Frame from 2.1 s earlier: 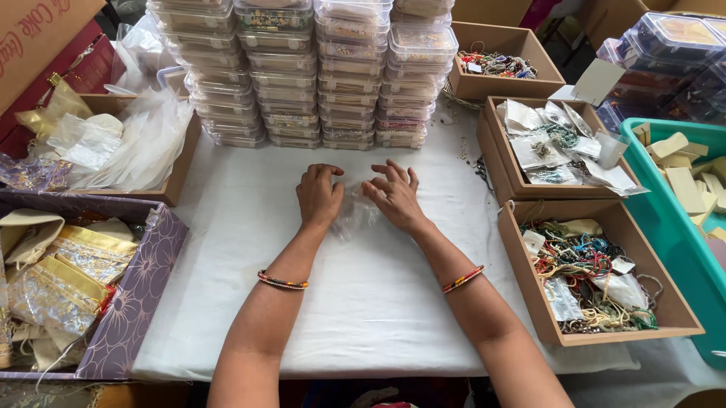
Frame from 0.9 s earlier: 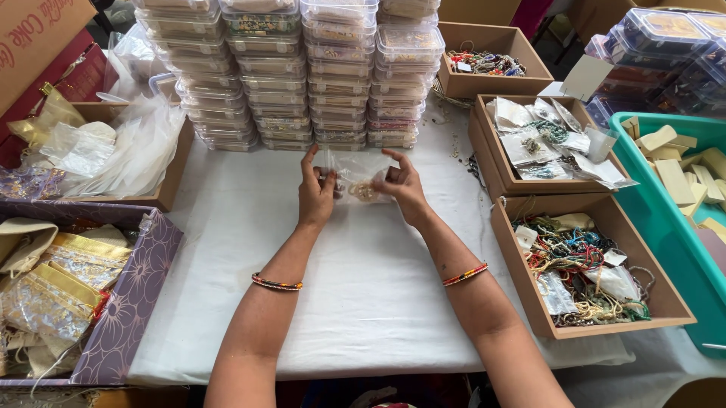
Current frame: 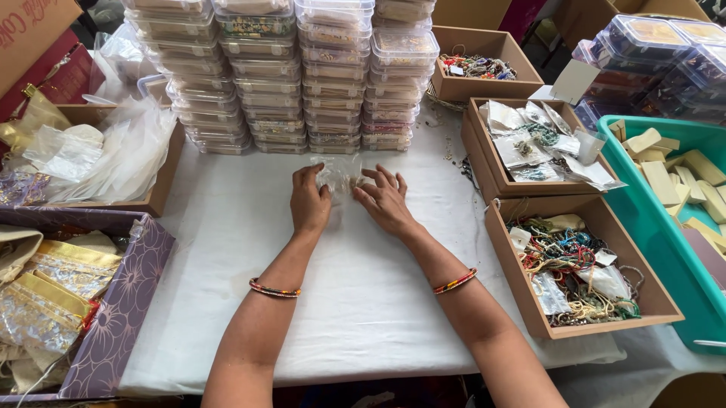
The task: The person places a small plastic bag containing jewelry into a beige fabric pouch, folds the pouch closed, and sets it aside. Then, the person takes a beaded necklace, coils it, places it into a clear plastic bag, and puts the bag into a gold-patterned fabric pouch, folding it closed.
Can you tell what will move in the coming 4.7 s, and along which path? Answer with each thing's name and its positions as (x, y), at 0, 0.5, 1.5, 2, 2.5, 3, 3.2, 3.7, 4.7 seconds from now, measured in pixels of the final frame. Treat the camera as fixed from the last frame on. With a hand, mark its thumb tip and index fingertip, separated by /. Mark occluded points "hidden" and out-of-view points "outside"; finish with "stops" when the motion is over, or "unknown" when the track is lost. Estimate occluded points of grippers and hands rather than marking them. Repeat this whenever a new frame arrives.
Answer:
small clear plastic bag with jewelry: (340, 181) (338, 187) (341, 192) (339, 188) (339, 184) (335, 180) (338, 178) (358, 182) (338, 188)
left hand: (325, 186)/(321, 164) (315, 177)/(311, 177) (313, 173)/(310, 175) (329, 179)/(315, 173) (327, 173)/(318, 178) (329, 180)/(317, 158) (324, 176)/(310, 147) (359, 196)/(346, 161) (309, 188)/(309, 165)
right hand: (356, 192)/(356, 195) (359, 200)/(363, 182) (364, 202)/(367, 184) (341, 209)/(344, 185) (345, 192)/(353, 187) (352, 184)/(349, 175) (345, 205)/(349, 167) (373, 177)/(365, 180) (355, 191)/(366, 174)

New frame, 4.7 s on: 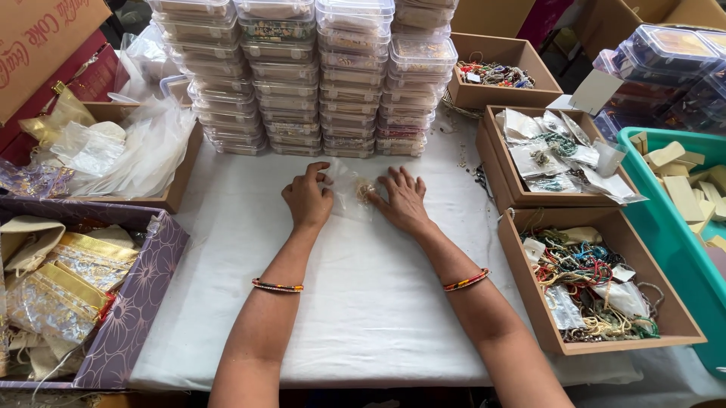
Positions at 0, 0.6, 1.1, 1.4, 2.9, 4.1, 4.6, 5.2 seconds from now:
small clear plastic bag with jewelry: (353, 192) (360, 175) (361, 184) (362, 179) (355, 197) (363, 192) (350, 171) (362, 190)
left hand: (324, 191)/(326, 168) (340, 173)/(335, 172) (347, 179)/(322, 149) (342, 193)/(343, 158) (335, 178)/(334, 164) (359, 186)/(356, 170) (347, 175)/(350, 175) (349, 183)/(356, 179)
right hand: (369, 195)/(381, 178) (375, 184)/(391, 153) (387, 172)/(400, 153) (384, 180)/(383, 174) (370, 194)/(371, 214) (378, 189)/(376, 181) (383, 183)/(385, 171) (376, 192)/(371, 174)

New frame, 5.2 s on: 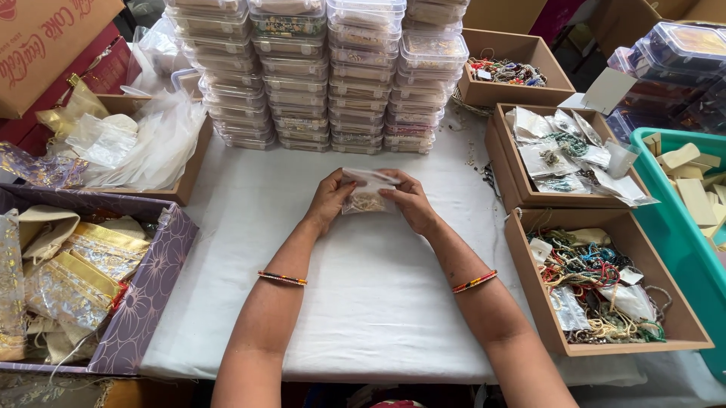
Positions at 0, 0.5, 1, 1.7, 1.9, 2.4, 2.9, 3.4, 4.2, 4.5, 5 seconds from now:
small clear plastic bag with jewelry: (368, 190) (368, 187) (364, 188) (370, 198) (369, 198) (371, 198) (370, 198) (402, 171) (397, 166) (373, 192) (373, 211)
beige fabric drawstring pouch: (48, 228) (48, 228) (48, 228) (48, 228) (48, 228) (37, 226) (91, 153) (358, 194) (328, 183) (327, 179) (334, 183)
left hand: (354, 182)/(361, 179) (357, 175)/(362, 186) (366, 186)/(360, 186) (105, 254)/(72, 249) (72, 261)/(53, 244) (88, 223)/(50, 202) (105, 153)/(106, 134) (346, 219)/(351, 190) (344, 202)/(347, 195) (346, 203)/(345, 188) (354, 209)/(357, 182)
right hand: (381, 192)/(377, 175) (382, 187)/(382, 181) (369, 198)/(371, 181) (373, 202)/(374, 188) (372, 202)/(373, 188) (372, 202)/(374, 186) (372, 201)/(374, 186) (404, 171)/(409, 166) (401, 170)/(406, 164) (376, 197)/(382, 186) (371, 206)/(370, 197)

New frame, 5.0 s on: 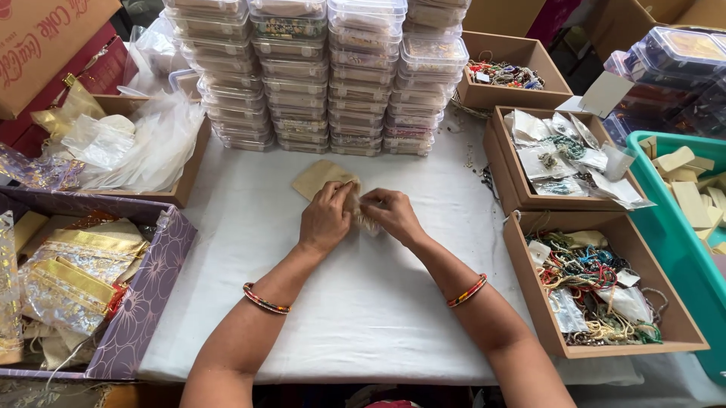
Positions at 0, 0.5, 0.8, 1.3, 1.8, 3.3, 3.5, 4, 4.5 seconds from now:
beige fabric drawstring pouch: (324, 186) (335, 189) (332, 186) (358, 190) (353, 183) (355, 189) stops
left hand: (346, 211)/(350, 183) (357, 213)/(367, 193) (352, 214)/(361, 191) (366, 220)/(375, 214) (348, 210)/(349, 199) (328, 205)/(331, 201) (342, 206)/(346, 203) (352, 206)/(349, 194) (357, 204)/(350, 196)
right hand: (364, 207)/(363, 199) (366, 206)/(371, 197) (368, 200)/(375, 186) (377, 233)/(382, 189) (372, 236)/(365, 195) (393, 193)/(388, 194) (376, 203)/(368, 203) (372, 208)/(367, 193) (372, 207)/(371, 203)

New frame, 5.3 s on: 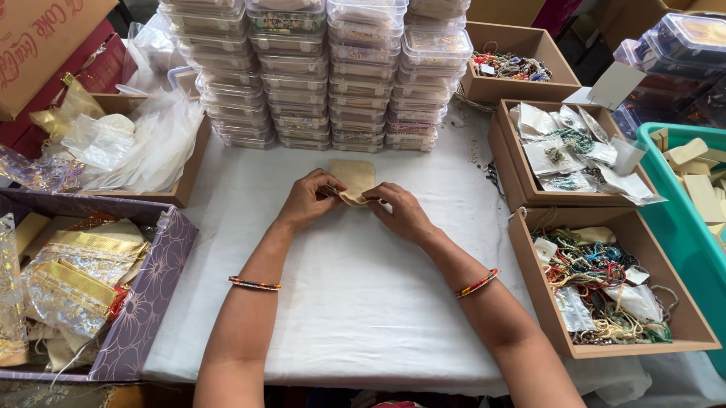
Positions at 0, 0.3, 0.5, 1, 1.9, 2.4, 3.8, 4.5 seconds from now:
beige fabric drawstring pouch: (353, 182) (352, 188) (355, 192) (358, 191) (364, 186) (362, 183) (368, 214) (367, 213)
left hand: (343, 199)/(345, 191) (336, 204)/(340, 196) (333, 218)/(340, 213) (352, 212)/(353, 202) (371, 211)/(348, 155) (350, 204)/(351, 176) (353, 185)/(357, 177) (357, 192)/(341, 167)
right hand: (370, 205)/(365, 196) (374, 210)/(366, 206) (367, 221)/(361, 216) (370, 203)/(370, 198) (384, 174)/(379, 166) (383, 194)/(379, 189) (369, 188)/(369, 183) (368, 196)/(365, 168)

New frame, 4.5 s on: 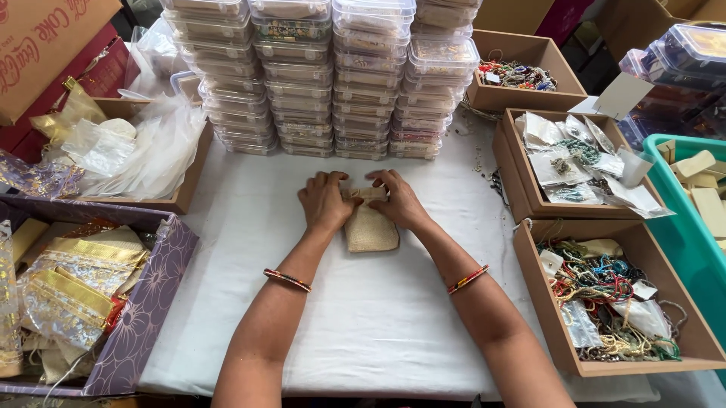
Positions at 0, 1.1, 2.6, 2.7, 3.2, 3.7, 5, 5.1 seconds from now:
beige fabric drawstring pouch: (370, 221) (366, 212) (362, 207) (364, 205) (367, 205) (365, 183) (367, 200) (366, 199)
left hand: (359, 200)/(343, 175) (362, 188)/(347, 193) (361, 226)/(363, 198) (359, 209)/(362, 194) (354, 189)/(355, 186) (352, 188)/(346, 182) (365, 188)/(355, 192) (365, 187)/(353, 186)
right hand: (371, 205)/(368, 176) (376, 193)/(375, 186) (369, 209)/(371, 202) (369, 206)/(371, 200) (372, 194)/(375, 182) (358, 215)/(365, 193) (378, 184)/(382, 183) (379, 184)/(384, 180)

